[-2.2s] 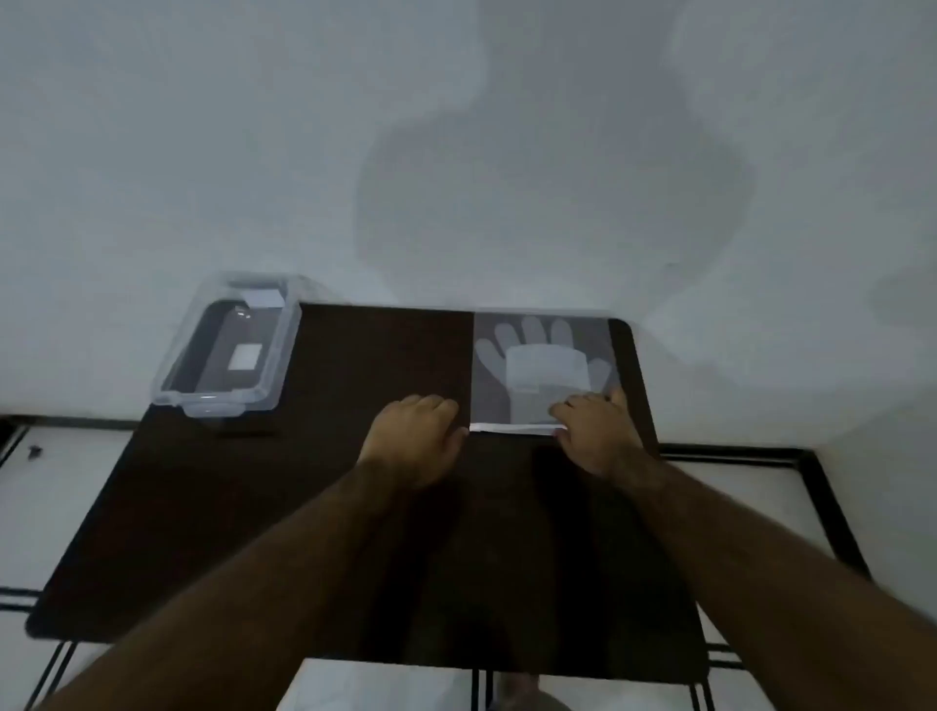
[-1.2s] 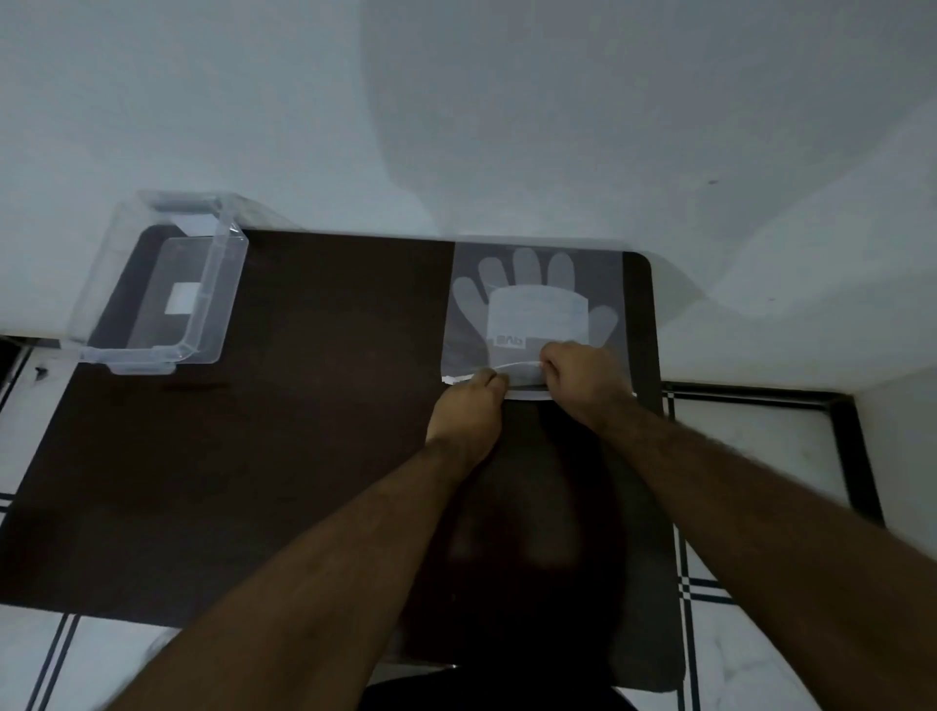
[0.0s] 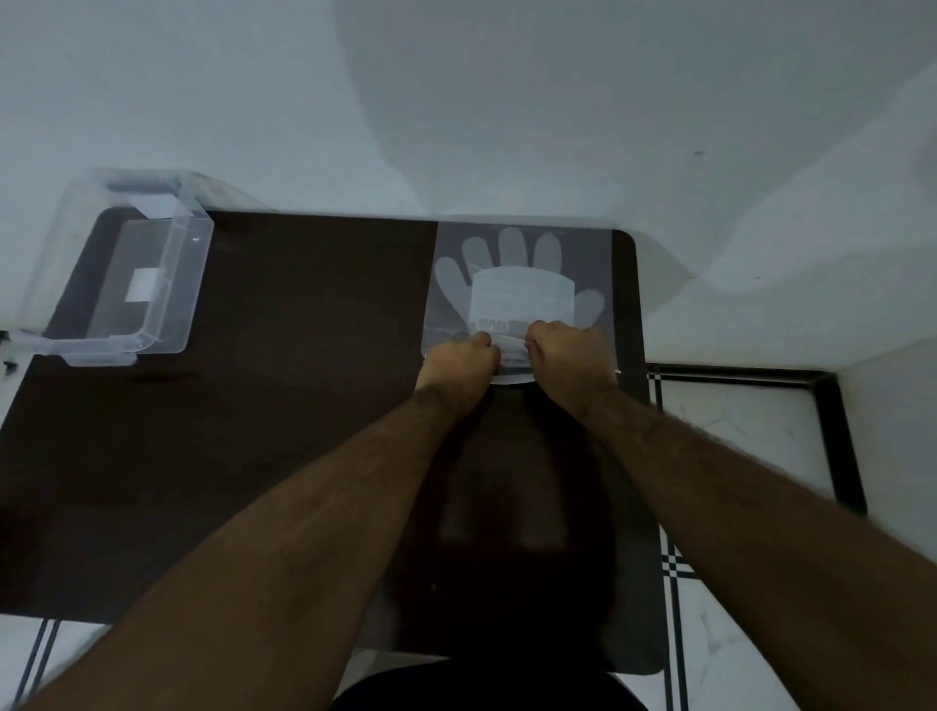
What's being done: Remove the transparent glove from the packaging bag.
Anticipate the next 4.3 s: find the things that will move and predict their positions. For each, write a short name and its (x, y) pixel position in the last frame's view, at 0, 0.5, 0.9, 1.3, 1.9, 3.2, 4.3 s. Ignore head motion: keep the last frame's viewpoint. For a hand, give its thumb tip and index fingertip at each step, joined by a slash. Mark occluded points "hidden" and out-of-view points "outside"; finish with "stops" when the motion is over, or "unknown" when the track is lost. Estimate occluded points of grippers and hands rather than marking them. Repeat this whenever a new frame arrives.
translucent zip packaging bag: (518, 299) (515, 294) (512, 306) (514, 315) (499, 353) (445, 438) (445, 438)
transparent plastic glove: (515, 305) (504, 308) (495, 327) (513, 409) (490, 486) (477, 491) (481, 488)
transparent plastic glove: hidden hidden hidden (512, 411) (486, 496) (464, 510) (469, 507)
left hand: (483, 364)/(485, 357) (483, 362)/(492, 337) (481, 390)/(489, 374) (478, 502)/(488, 479) (432, 593)/(445, 567) (377, 596)/(384, 578) (367, 573)/(374, 561)
right hand: (528, 348)/(539, 349) (504, 304)/(514, 291) (501, 308)/(515, 300) (506, 331)/(518, 300) (493, 368)/(508, 366) (401, 606)/(424, 584) (398, 573)/(408, 562)

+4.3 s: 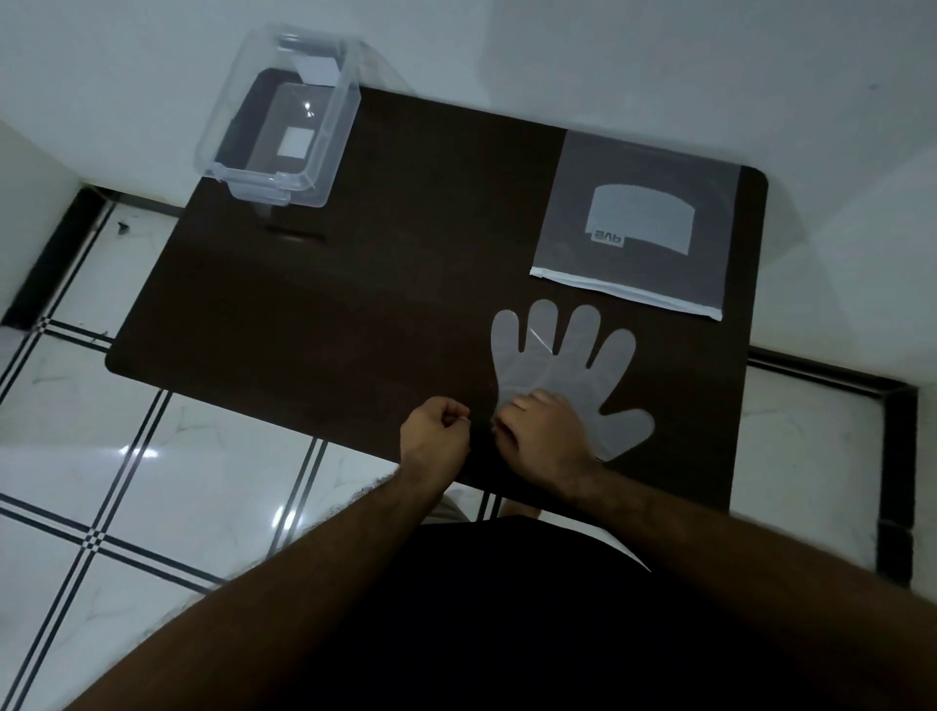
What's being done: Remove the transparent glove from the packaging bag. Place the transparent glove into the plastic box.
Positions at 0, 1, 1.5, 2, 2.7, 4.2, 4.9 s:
transparent plastic glove: (564, 384) (549, 393) (560, 388) (629, 358) (703, 270) outside outside
transparent plastic glove: (564, 384) (542, 400) (539, 407) (552, 399) (536, 388) stops
left hand: (459, 424)/(468, 414) (486, 426)/(481, 411) (520, 462)/(542, 420) (546, 437)/(537, 426) (690, 204)/(700, 171) outside (182, 2)/outside
right hand: (491, 424)/(497, 422) (543, 411)/(539, 417) (583, 389)/(576, 390) (659, 309)/(653, 309) (716, 151)/(752, 85) outside (245, 11)/(248, 12)

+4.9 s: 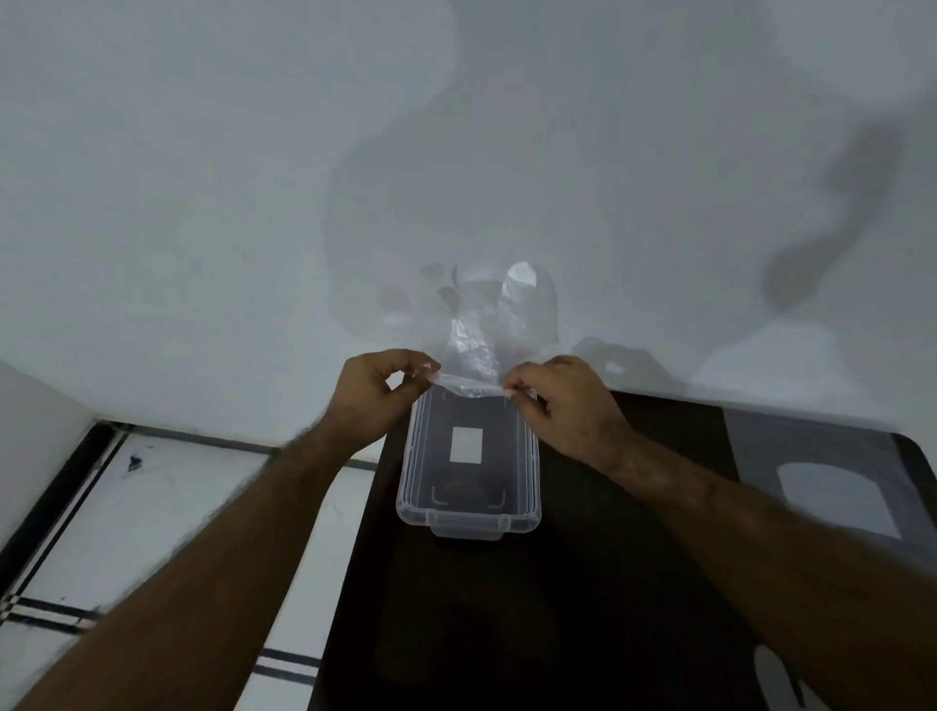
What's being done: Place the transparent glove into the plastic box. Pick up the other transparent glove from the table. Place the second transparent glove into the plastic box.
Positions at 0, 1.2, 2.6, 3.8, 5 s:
transparent plastic glove: (480, 334) (470, 429) (470, 459) stops
transparent plastic glove: (786, 689) (786, 689) (786, 689) outside (602, 498)
left hand: (429, 375)/(434, 365) (455, 493)/(437, 485) (509, 528)/(475, 530) outside (544, 499)/(554, 495)
right hand: (512, 392)/(507, 388) (500, 503)/(485, 479) (541, 505)/(527, 494) outside (655, 484)/(645, 473)

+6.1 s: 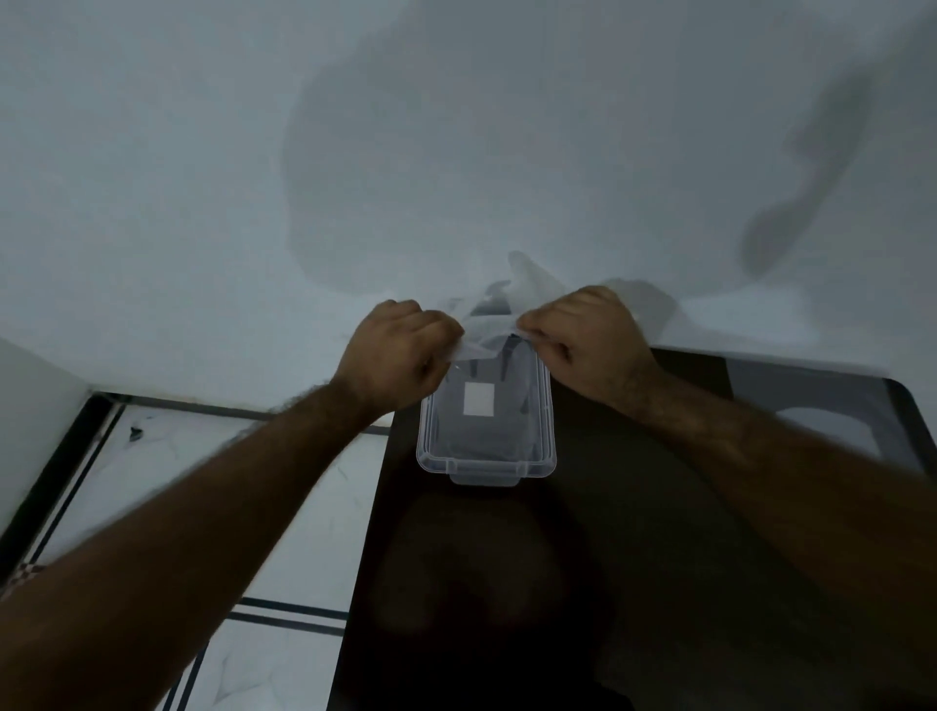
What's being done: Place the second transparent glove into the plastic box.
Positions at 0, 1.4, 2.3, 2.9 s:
transparent plastic glove: (498, 315) (486, 385) stops
left hand: (441, 348)/(445, 336) (454, 392)/(441, 387) (459, 406)/(437, 403) (458, 390)/(460, 371)
right hand: (537, 334)/(527, 324) (521, 448)/(494, 440) (499, 445)/(478, 436) (498, 401)/(480, 371)

